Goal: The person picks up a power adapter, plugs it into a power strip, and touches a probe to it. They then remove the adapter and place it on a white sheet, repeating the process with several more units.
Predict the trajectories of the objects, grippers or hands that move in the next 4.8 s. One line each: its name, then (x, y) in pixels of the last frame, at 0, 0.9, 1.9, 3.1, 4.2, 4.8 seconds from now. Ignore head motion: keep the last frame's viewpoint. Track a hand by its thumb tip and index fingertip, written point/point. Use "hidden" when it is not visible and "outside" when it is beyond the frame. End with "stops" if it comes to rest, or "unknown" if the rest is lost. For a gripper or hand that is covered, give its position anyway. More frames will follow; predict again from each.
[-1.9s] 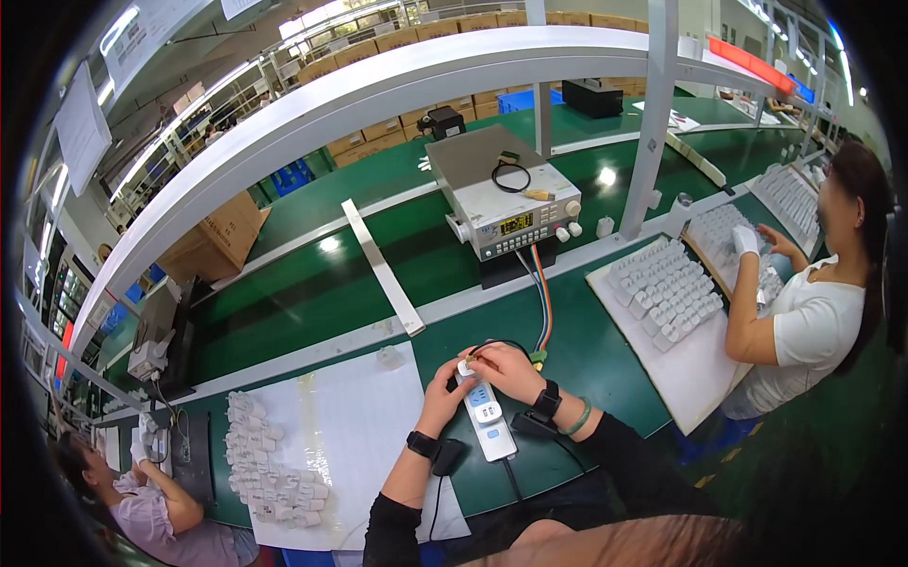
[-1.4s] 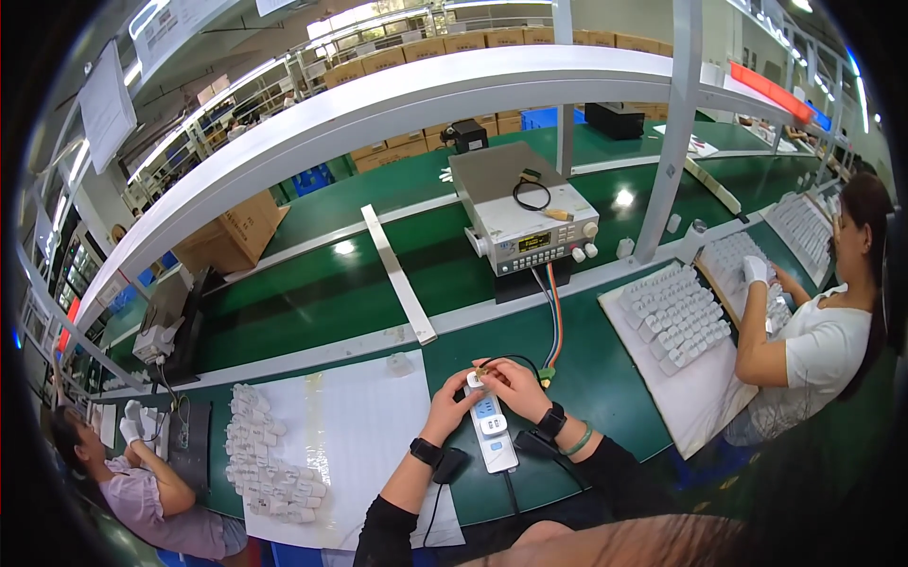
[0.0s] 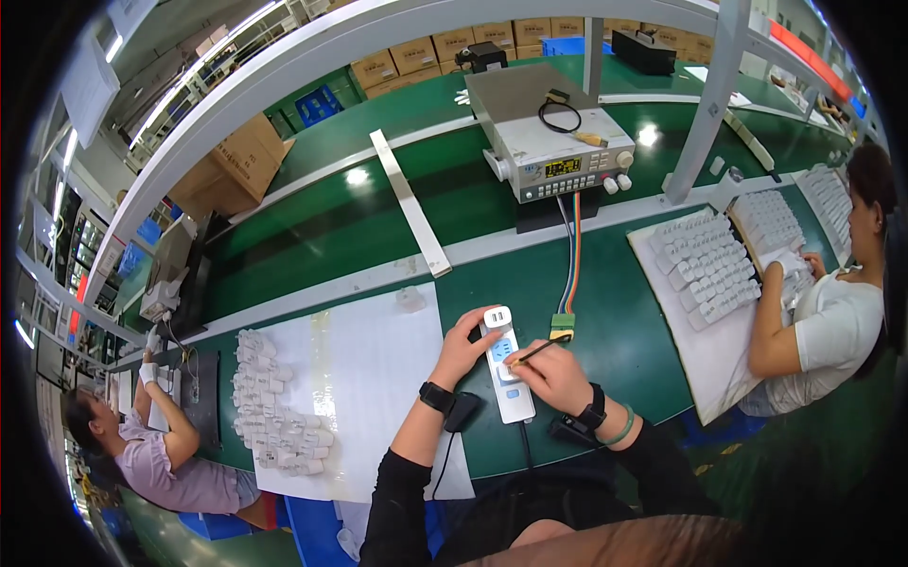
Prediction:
test probe cable with gold USB plug: (512, 360) (532, 364) (511, 373) (513, 309) (512, 307) (505, 304)
white USB power adapter: (497, 319) (485, 220) (485, 220) (485, 220) hidden hidden
white USB power adapter: (508, 371) (508, 371) (508, 371) (522, 371) (483, 218) (483, 218)
left hand: (496, 331)/(491, 306) (384, 266)/(385, 250) (493, 324)/(487, 298) (518, 387)/(522, 358) (315, 261)/(315, 259) (297, 325)/(297, 318)
right hand: (521, 368)/(514, 361) (531, 375)/(519, 363) (516, 376)/(505, 367) (518, 304)/(510, 306) (513, 311)/(506, 307) (506, 311)/(502, 309)

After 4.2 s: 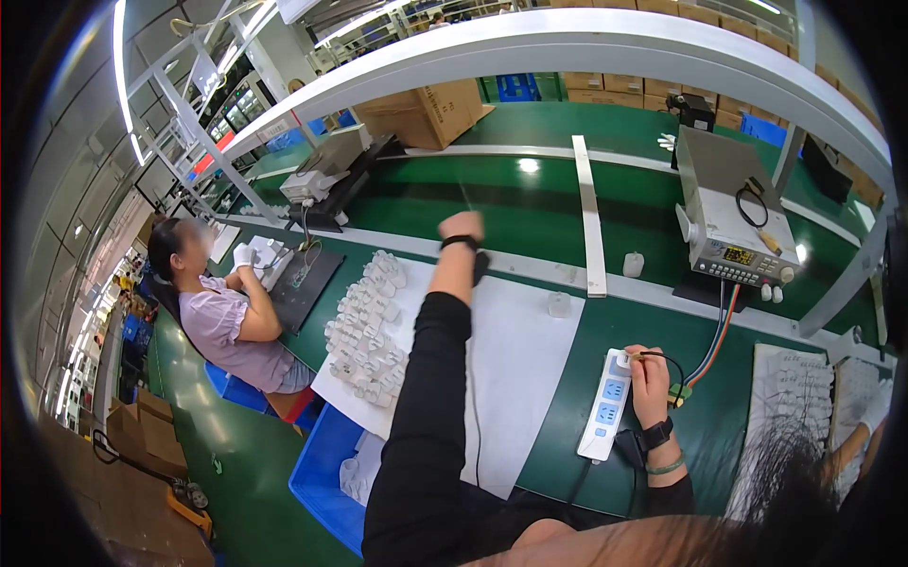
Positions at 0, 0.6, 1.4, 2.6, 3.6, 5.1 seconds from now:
test probe cable with gold USB plug: (634, 357) (631, 352) (627, 354) (610, 402) (613, 396) hidden
white USB power adapter: (621, 364) (621, 364) (621, 364) (613, 357) (763, 297) (763, 297)
white USB power adapter: hidden (451, 274) (610, 410) stops
left hand: (478, 226)/(477, 223) (433, 273)/(435, 266) (596, 422)/(607, 397) (604, 364)/(610, 346) (600, 322)/(619, 310) (563, 353)/(567, 313)
right hand: (636, 362)/(632, 355) (630, 359)/(628, 355) (627, 361)/(624, 353) (606, 412)/(608, 401) (611, 408)/(610, 395) (631, 405)/(629, 396)

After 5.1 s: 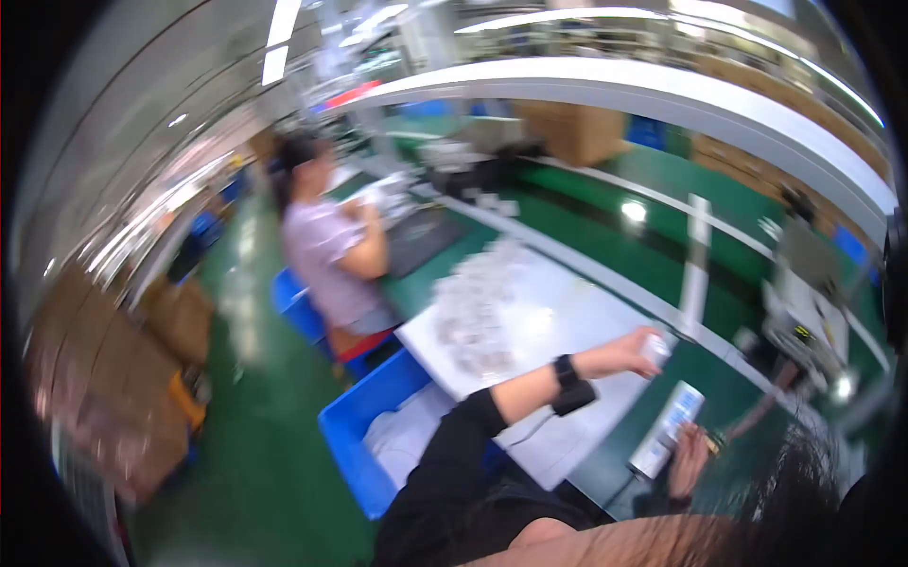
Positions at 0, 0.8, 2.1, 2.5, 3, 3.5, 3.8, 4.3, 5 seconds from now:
test probe cable with gold USB plug: hidden (674, 431) (664, 415) (662, 423) stops
white USB power adapter: (655, 349) (695, 386) stops
left hand: (649, 367)/(659, 335) (676, 401)/(688, 381) (658, 392)/(680, 369) (631, 429)/(645, 402) (611, 435)/(616, 414) (612, 435)/(619, 411) (613, 434)/(619, 411) (616, 436)/(623, 415) (636, 440)/(649, 420)
right hand: (680, 436)/(681, 428) (665, 439)/(666, 425) (650, 428)/(651, 415) (654, 435)/(651, 419) (650, 438)/(650, 423) (654, 436)/(655, 420) (651, 437)/(655, 418) (650, 437)/(652, 422) (651, 442)/(652, 428)

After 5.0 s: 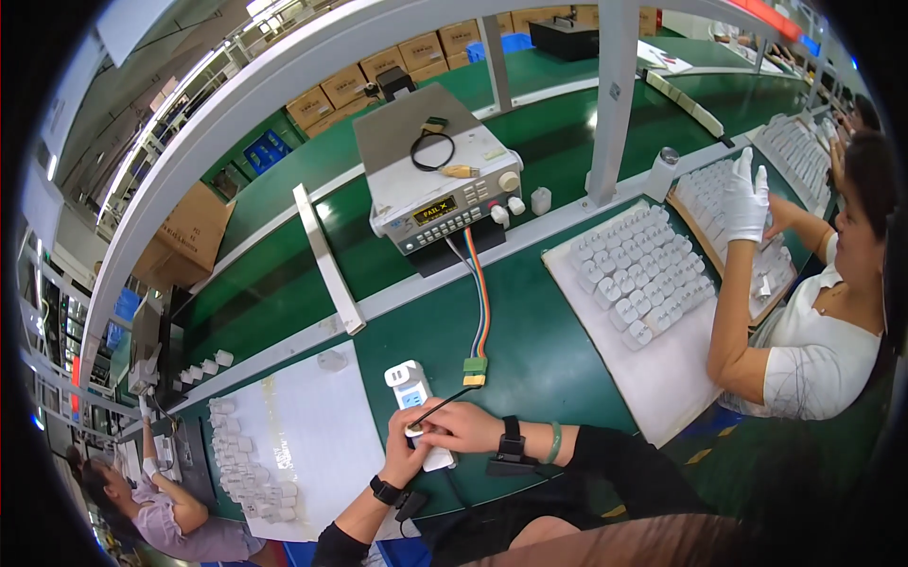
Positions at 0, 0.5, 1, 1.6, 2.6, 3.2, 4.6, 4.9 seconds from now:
test probe cable with gold USB plug: (414, 427) (407, 424) (424, 410) (416, 419) (422, 421) (422, 421) (392, 370) (401, 365)
white USB power adapter: (414, 432) (424, 417) stops
left hand: (429, 434)/(416, 413) (446, 421)/(438, 398) (451, 424)/(444, 397) (450, 429)/(441, 401) (444, 433)/(439, 407) (447, 428)/(439, 401) (447, 426)/(445, 401) (442, 426)/(437, 399)
right hand: (425, 439)/(416, 426) (420, 415)/(416, 408) (438, 398)/(433, 396) (432, 418)/(426, 411) (481, 257)/(503, 244) (502, 289)/(506, 270) (408, 363)/(406, 361) (409, 363)/(410, 360)

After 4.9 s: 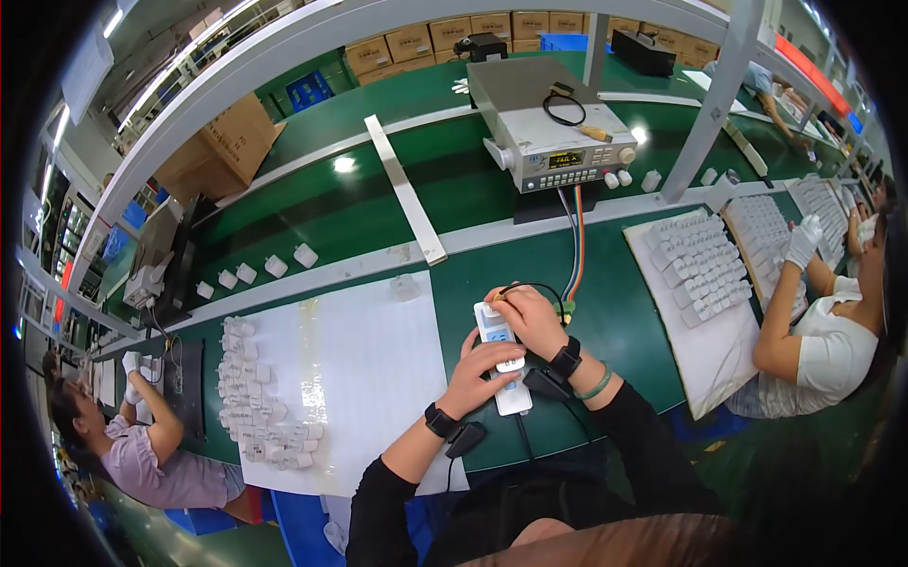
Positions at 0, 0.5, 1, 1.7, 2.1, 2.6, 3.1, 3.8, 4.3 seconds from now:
white USB power adapter: (509, 361) (317, 313) (359, 324) stops
white USB power adapter: (305, 255) (305, 255) (305, 255) (336, 250) (325, 250) (466, 342) (507, 362) (488, 354) (510, 362)
left hand: (512, 375)/(518, 344) (356, 327)/(345, 299) (355, 338)/(351, 323) (340, 254)/(344, 249) (323, 252)/(323, 239) (461, 352)/(459, 325) (500, 370)/(497, 345) (495, 358)/(484, 329) (513, 376)/(511, 348)
right hand: (499, 303)/(495, 301) (597, 248)/(589, 222) (613, 209)/(607, 175) (620, 221)/(611, 182) (624, 289)/(619, 281) (538, 342)/(530, 342) (532, 346)/(524, 346) unknown

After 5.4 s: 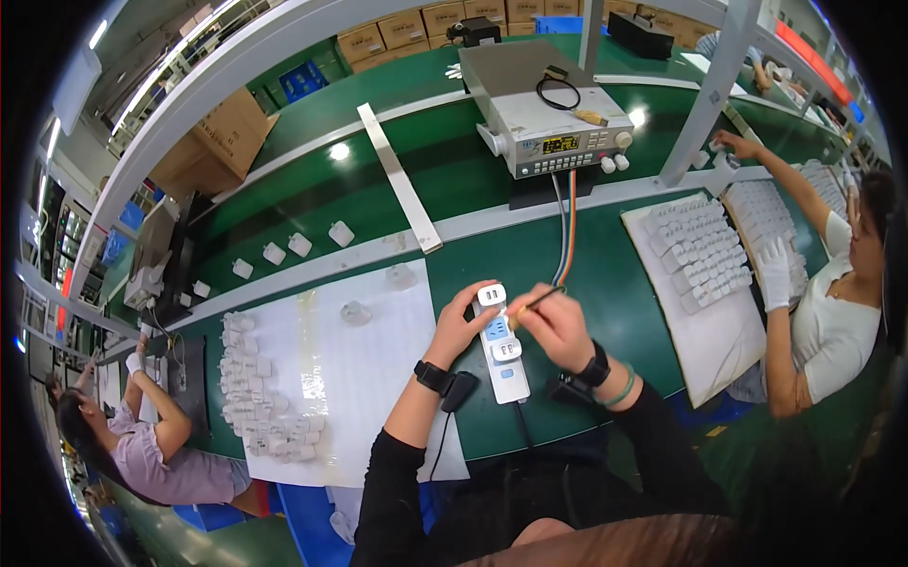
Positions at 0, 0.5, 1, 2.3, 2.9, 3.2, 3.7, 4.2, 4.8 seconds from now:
test probe cable with gold USB plug: (514, 318) (506, 350) (510, 353) (506, 347) (522, 300) (493, 293) (489, 291) (491, 301) (483, 302)
white USB power adapter: (491, 296) (457, 272) (455, 202) (482, 198) (482, 198) (482, 198) (482, 198) hidden hidden
white USB power adapter: (506, 349) (506, 349) (506, 349) (506, 349) (504, 352) (505, 351) (421, 285) (449, 201) (454, 203)
white USB power adapter: (340, 234) (340, 234) (340, 234) (491, 302) stops
white USB power adapter: (299, 244) (299, 244) (299, 244) (299, 244) (299, 244) (299, 244) (299, 244) (299, 244) (373, 198)
left hand: (493, 313)/(490, 286) (473, 282)/(468, 253) (456, 205)/(444, 192) (490, 316)/(479, 287) (509, 368)/(512, 338) (512, 367)/(516, 339) (449, 302)/(442, 269) (447, 212)/(443, 193) (365, 227)/(362, 212)
right hand: (522, 311)/(513, 309) (513, 353)/(503, 345) (521, 364)/(504, 348) (512, 359)/(497, 345) (528, 311)/(521, 300) (498, 286)/(509, 286) (482, 294)/(499, 289) (494, 317)/(502, 307) (496, 316)/(497, 306)

